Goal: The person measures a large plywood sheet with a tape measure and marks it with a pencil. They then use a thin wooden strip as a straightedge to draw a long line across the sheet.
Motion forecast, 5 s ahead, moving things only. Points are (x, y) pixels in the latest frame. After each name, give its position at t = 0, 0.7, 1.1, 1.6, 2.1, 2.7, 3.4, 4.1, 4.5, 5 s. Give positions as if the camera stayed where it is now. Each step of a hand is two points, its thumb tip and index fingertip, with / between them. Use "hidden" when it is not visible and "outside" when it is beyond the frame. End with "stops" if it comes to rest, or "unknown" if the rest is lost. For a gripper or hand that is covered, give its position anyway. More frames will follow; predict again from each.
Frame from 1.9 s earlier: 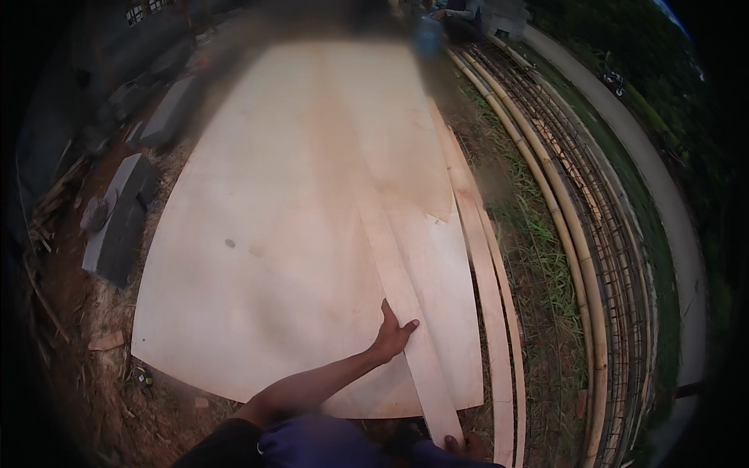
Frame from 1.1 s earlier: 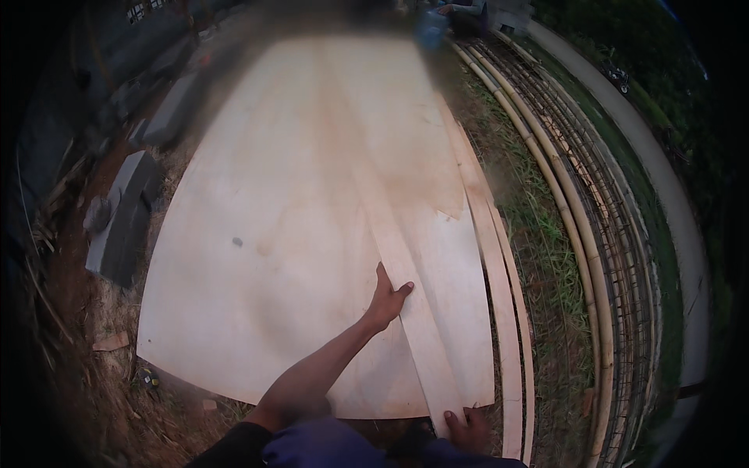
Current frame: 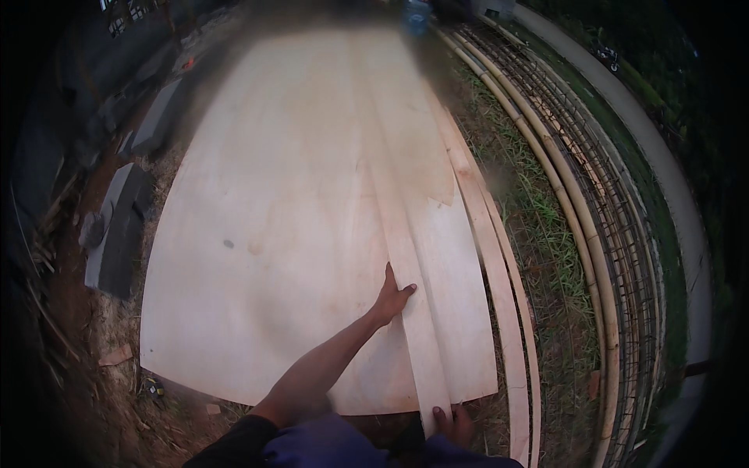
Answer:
long thin plywood strip: (393, 216) (392, 208) (385, 205) (378, 203) (382, 215) (385, 254) (389, 269) (389, 267) (386, 272) (387, 274)
short dark pencil: hidden (436, 382) (424, 380) (416, 375) (417, 378) (462, 379) (510, 396) hidden hidden (420, 401)
left hand: (414, 285)/(392, 262) (403, 256)/(376, 235) (390, 252)/(363, 231) (383, 251)/(355, 232) (377, 365)/(365, 346) (377, 377)/(369, 342) (390, 395)/(386, 349) (397, 396)/(402, 365) stops
right hand: (437, 412)/(446, 410) (417, 388)/(424, 380) (406, 384)/(413, 377) (398, 382)/(406, 373) (404, 382)/(409, 371) (454, 380)/(456, 373) (499, 393)/(502, 388) (488, 391)/(500, 386) (487, 390)/(500, 384) (408, 419)/(418, 402)

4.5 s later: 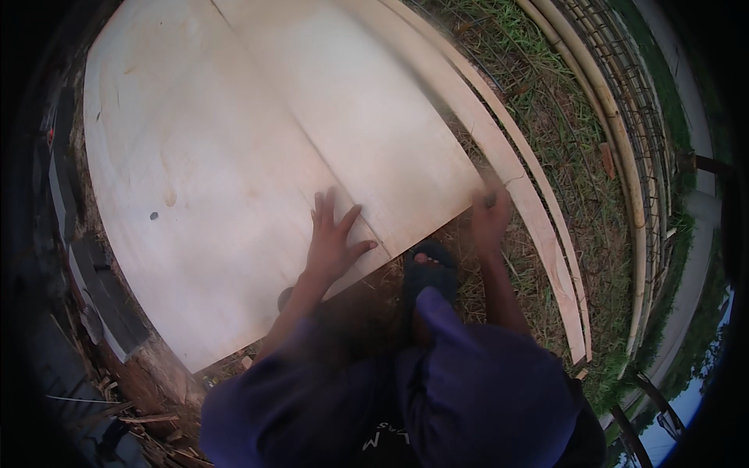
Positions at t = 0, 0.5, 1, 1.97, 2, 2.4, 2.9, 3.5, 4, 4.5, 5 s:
long thin plywood strip: (272, 123) (274, 125) (272, 124) (268, 125) (269, 123) (251, 85) (234, 72) (236, 71) (237, 71) (234, 73) (267, 118)
short dark pencil: hidden (399, 242) (402, 237) (403, 245) (404, 245) (408, 240) (406, 240) (406, 239) (406, 239) (405, 240) (420, 229)
right hand: (476, 194)/(489, 182) (398, 268)/(396, 245) (395, 263)/(392, 242) (397, 266)/(396, 250) (397, 267)/(395, 250) (401, 263)/(398, 247) (397, 262)/(393, 245) (398, 262)/(393, 243) (398, 262)/(393, 242) (396, 262)/(392, 243) (416, 234)/(421, 231)

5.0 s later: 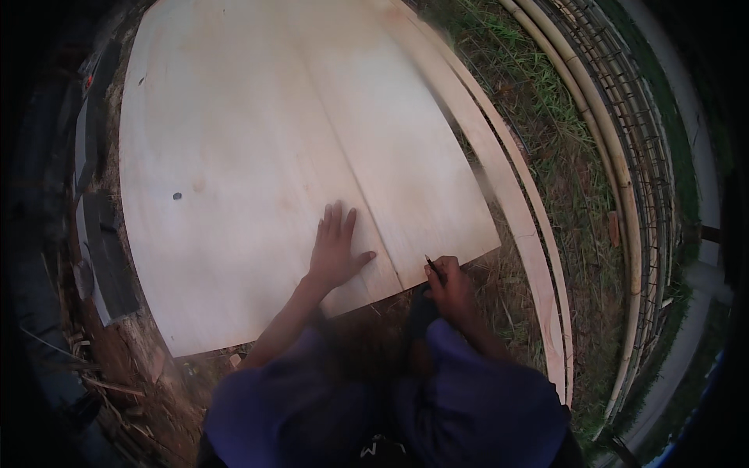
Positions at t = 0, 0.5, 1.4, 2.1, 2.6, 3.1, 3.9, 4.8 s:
long thin plywood strip: (316, 135) (318, 138) (285, 58) (285, 56) (286, 60) (288, 60) (293, 72) (330, 176)
short dark pencil: (434, 268) (435, 269) (462, 248) (414, 133) (336, 49) (307, 32) (322, 87) (380, 213)
left hand: (372, 254)/(352, 209) (366, 246)/(344, 201) (314, 109)/(299, 77) (314, 114)/(296, 71) (315, 115)/(295, 73) (314, 117)/(297, 75) (315, 113)/(297, 82) (304, 106)/(287, 70)
right hand: (430, 272)/(434, 270) (428, 269)/(428, 262) (454, 246)/(456, 240) (409, 132)/(411, 128) (331, 49)/(333, 52) (304, 31)/(307, 34) (323, 89)/(332, 94) (425, 321)/(422, 313)

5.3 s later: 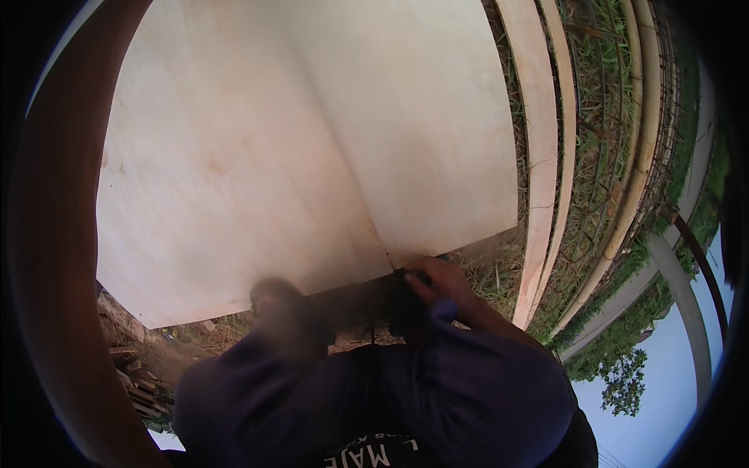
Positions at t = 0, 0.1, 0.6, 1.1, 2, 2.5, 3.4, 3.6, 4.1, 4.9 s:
long thin plywood strip: (287, 99) (286, 101) (288, 102) (286, 90) (282, 67) (251, 2) outside outside outside outside
short dark pencil: (411, 273) (410, 272) (405, 271) (394, 260) (326, 101) outside hidden hidden outside (613, 237)
right hand: (409, 280)/(408, 269) (410, 279)/(410, 268) (403, 277)/(408, 265) (398, 268)/(397, 258) (330, 96)/(330, 83) outside unknown

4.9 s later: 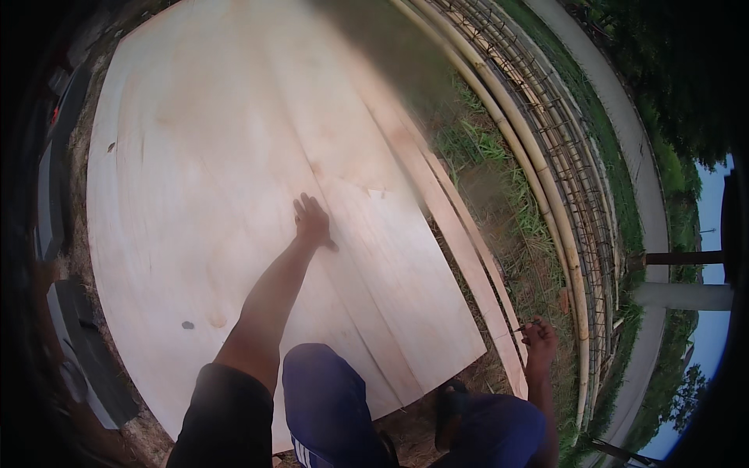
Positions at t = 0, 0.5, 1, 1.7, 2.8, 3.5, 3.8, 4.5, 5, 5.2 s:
long thin plywood strip: (298, 181) (299, 183) (302, 186) (283, 70) (283, 70) (283, 70) (283, 70) (283, 70) (260, 64) (256, 62)
short dark pencil: (524, 329) (510, 312) (593, 353) (458, 340) hidden (327, 186) (324, 188) (315, 183) (318, 187) (318, 189)
left hand: (336, 256)/(311, 202) (338, 248)/(311, 198) (337, 249)/(312, 196) (311, 236)/(308, 212) (285, 177)/(270, 136) (300, 129)/(282, 112) (306, 88)/(289, 82) (305, 68)/(299, 49) (246, 69)/(247, 42) (251, 69)/(245, 46)
right hand: (527, 328)/(531, 321) (508, 312)/(511, 305) (598, 350)/(599, 346) (459, 341)/(461, 335) (254, 375)/(268, 382) (329, 186)/(330, 185) (324, 188)/(327, 189) (317, 188)/(319, 187) stops

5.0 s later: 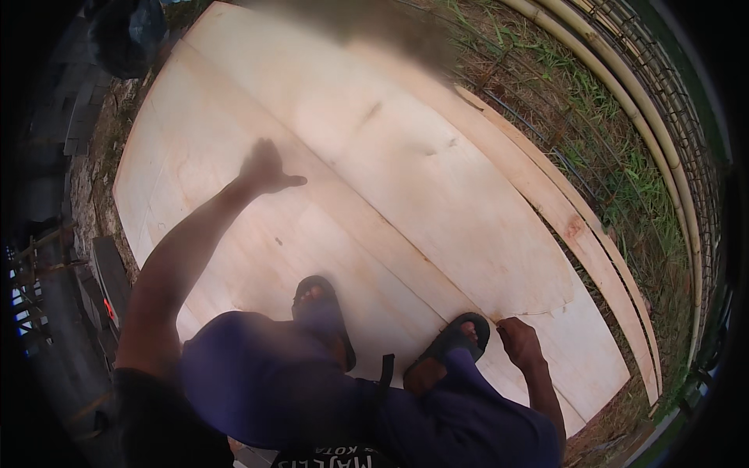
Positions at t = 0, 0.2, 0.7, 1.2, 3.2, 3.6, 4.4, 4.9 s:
long thin plywood strip: (334, 199) (319, 189) (320, 187) (322, 186) (364, 223) (358, 218) (325, 189) (300, 175)
short dark pencil: (497, 324) (497, 323) (501, 324) (491, 317) (495, 324) (471, 296) (329, 157) (290, 112)
right hand: (499, 330)/(500, 326) (501, 330)/(502, 325) (502, 329)/(503, 326) (493, 319)/(493, 314) (497, 326)/(496, 322) (473, 297)/(472, 292) (331, 157)/(332, 155) (287, 111)/(294, 108)

